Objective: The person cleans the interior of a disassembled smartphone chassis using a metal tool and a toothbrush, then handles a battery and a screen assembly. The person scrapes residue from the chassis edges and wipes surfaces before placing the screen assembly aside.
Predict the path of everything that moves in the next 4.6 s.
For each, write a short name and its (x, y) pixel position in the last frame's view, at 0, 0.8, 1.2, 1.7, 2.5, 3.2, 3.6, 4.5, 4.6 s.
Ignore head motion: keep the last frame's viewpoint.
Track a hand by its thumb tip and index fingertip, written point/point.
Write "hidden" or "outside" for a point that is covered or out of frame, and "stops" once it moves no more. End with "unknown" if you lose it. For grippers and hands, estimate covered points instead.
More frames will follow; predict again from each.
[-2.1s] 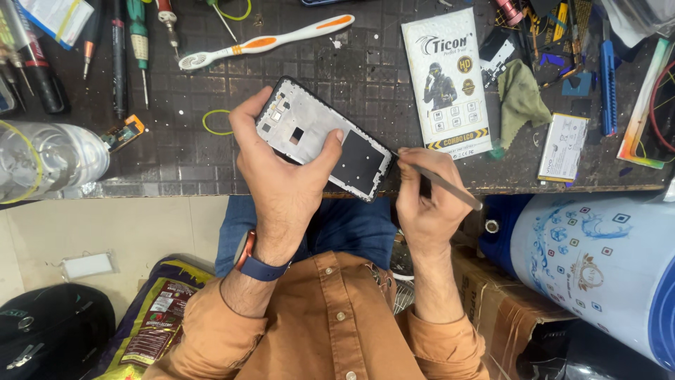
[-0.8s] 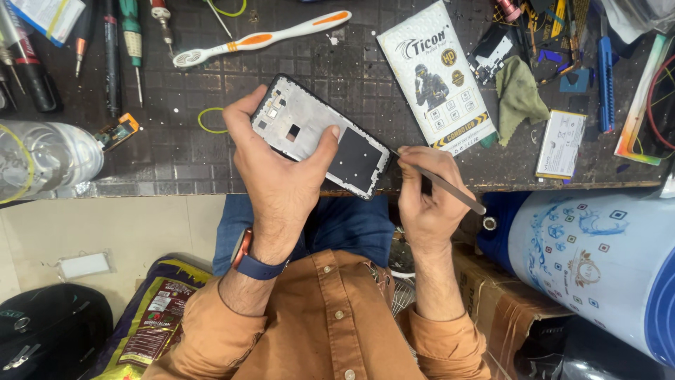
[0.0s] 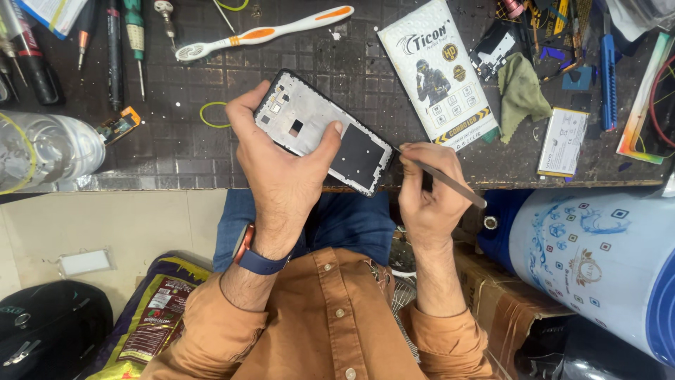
metal tweezers: (441, 177) (421, 154) (430, 160) (448, 177) (448, 175) (476, 191) (448, 194) (438, 199) (437, 199)
left hand: (336, 122)/(268, 87) (335, 123)/(266, 88) (337, 123)/(267, 87) (338, 130)/(265, 93) (339, 134)/(268, 98) (327, 128)/(259, 98) (322, 130)/(257, 106) (320, 133)/(257, 112) (319, 132)/(255, 111)
right hand: (407, 152)/(410, 149) (388, 136)/(389, 131) (395, 141)/(397, 135) (411, 162)/(413, 160) (409, 161)/(413, 157) (429, 170)/(434, 163) (406, 183)/(412, 176) (399, 179)/(404, 175) (400, 175)/(405, 173)

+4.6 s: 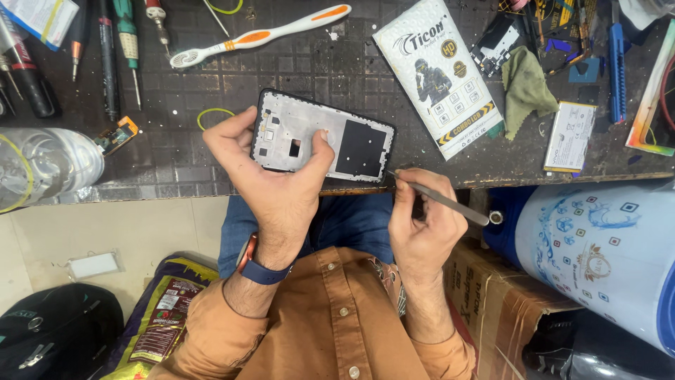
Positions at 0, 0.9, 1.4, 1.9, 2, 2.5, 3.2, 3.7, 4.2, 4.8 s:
smartphone chassis: (323, 135) (322, 136) (325, 144) (330, 145) (330, 143) (331, 141) (331, 141) (332, 142) (336, 134) (342, 129)
metal tweezers: (441, 198) (441, 180) (457, 177) (460, 177) (459, 175) (457, 181) (451, 185) (432, 175) (540, 61) hidden
left hand: (320, 134)/(253, 115) (319, 134)/(257, 123) (323, 153)/(257, 108) (328, 146)/(260, 115) (327, 145)/(260, 112) (328, 143)/(271, 105) (328, 143)/(272, 103) (329, 142)/(274, 105) (331, 133)/(280, 99) (332, 129)/(287, 95)
right hand: (403, 175)/(408, 173) (399, 181)/(401, 176) (410, 174)/(414, 169) (414, 168)/(418, 162) (414, 166)/(417, 161) (415, 167)/(418, 164) (414, 167)/(416, 165) (403, 167)/(406, 163) (495, 97)/(495, 88) (111, 148)/(57, 3)

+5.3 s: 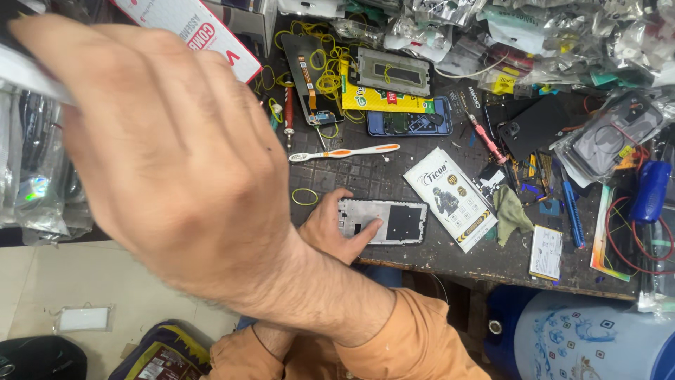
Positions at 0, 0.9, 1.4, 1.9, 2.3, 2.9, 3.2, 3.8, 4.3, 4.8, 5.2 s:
metal tweezers: hidden hidden hidden hidden (466, 178) (468, 172) (512, 161) (457, 247) (452, 248) stops
phone screen assembly: (15, 26) (319, 84) (336, 99) (350, 111) stops
white ADM sleeve with red print: (32, 76) (313, 94) (328, 117) (339, 127) stops
right hand: (146, 170)/(122, 112) (348, 103)/(347, 92) (338, 130)/(341, 109) (469, 170)/(476, 158) (472, 195)/(478, 183) (479, 193)/(484, 185) (508, 185)/(511, 179) (439, 250)/(449, 244) (438, 250)/(447, 245) (433, 245)/(442, 244) (437, 252)/(441, 250)

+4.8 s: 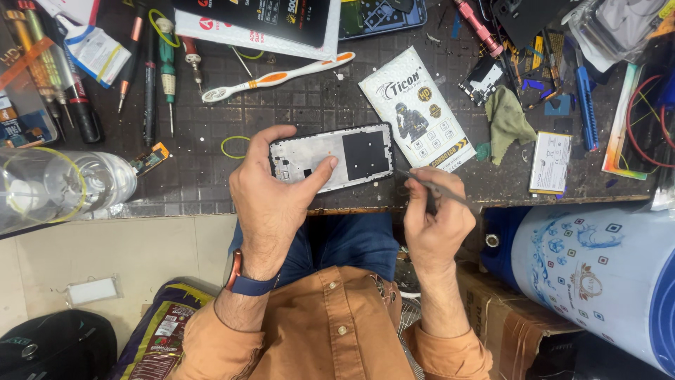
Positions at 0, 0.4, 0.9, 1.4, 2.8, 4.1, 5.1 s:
smartphone chassis: (331, 158) (332, 160) (332, 161) (310, 165) (225, 230) (277, 216) (304, 256)
metal tweezers: (437, 189) (434, 184) (434, 181) (437, 179) (481, 133) stops
white and orange toothbrush: (278, 77) (278, 77) (278, 77) (278, 77) (324, 127) (355, 317) (427, 262)
left hand: (331, 159)/(290, 131) (332, 159)/(290, 135) (331, 160)/(288, 137) (299, 160)/(266, 142) (165, 203)/(195, 174) (214, 219)/(256, 130) (214, 360)/(256, 226)
right hand: (415, 175)/(424, 172) (420, 182)/(425, 178) (417, 179)/(421, 175) (428, 198)/(425, 195) (332, 122)/(317, 102) (348, 320)/(347, 312) (421, 280)/(446, 246)

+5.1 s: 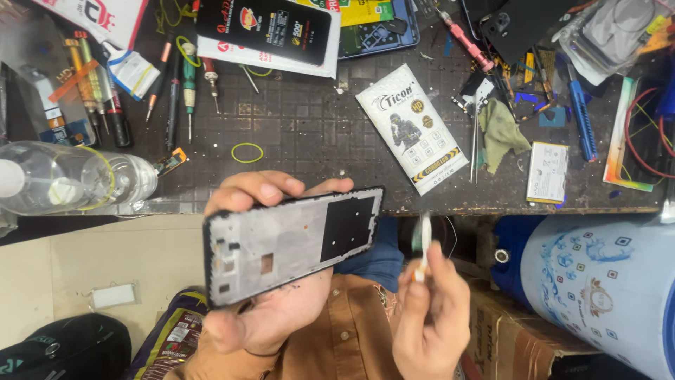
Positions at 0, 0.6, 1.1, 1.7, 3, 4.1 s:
smartphone chassis: (292, 244) (320, 241) (336, 246) (338, 240) (330, 298) (321, 298)
white and orange toothbrush: (422, 266) (395, 235) (371, 219) (350, 245) (404, 329) (397, 238)
left hand: (206, 328)/(251, 217) (261, 339)/(288, 204) (291, 329)/(309, 205) (313, 312)/(319, 202) (355, 235)/(368, 237) (360, 247)/(365, 245)
right hand: (415, 283)/(439, 250) (393, 259)/(404, 200) (380, 275)/(379, 207) (367, 296)/(356, 238) (393, 341)/(377, 345) (377, 253)/(386, 245)

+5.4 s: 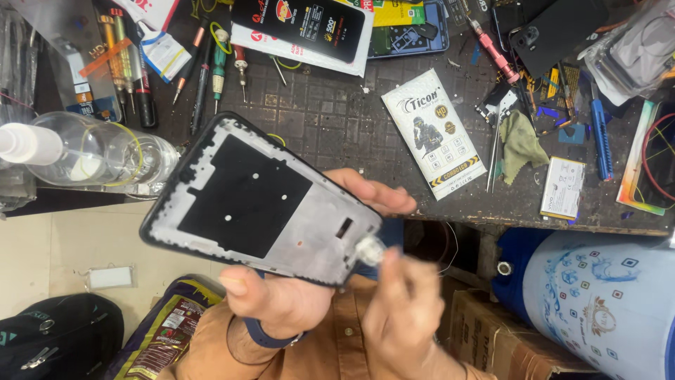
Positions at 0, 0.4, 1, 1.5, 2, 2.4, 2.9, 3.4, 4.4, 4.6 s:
smartphone chassis: (264, 203) (269, 179) (337, 229) (359, 252) (355, 236) (336, 220) (325, 214) (317, 207) (316, 222) (313, 217)
white and orange toothbrush: (385, 264) (363, 283) (472, 247) (429, 301) (409, 306) (482, 127) (460, 105) stops
phone screen assembly: (298, 23) (298, 23) (298, 23) (298, 23) (298, 23) (298, 23) (298, 23) (293, 16) (534, 42) (510, 93)
left hand: (211, 280)/(362, 185) (170, 231)/(372, 172) (267, 191)/(379, 243) (295, 203)/(390, 243) (309, 198)/(383, 244) (298, 192)/(369, 215) (301, 195)/(350, 209) (292, 191)/(341, 205) (289, 202)/(343, 213) (284, 196)/(341, 206)
right hand: (392, 280)/(391, 253) (374, 298)/(370, 279) (472, 244)/(484, 236) (428, 318)/(412, 308) (385, 306)/(382, 302) (472, 127)/(476, 103) (351, 71)/(365, 18) (316, 59)/outside (564, 107)/(466, 49) (546, 138)/(459, 82)

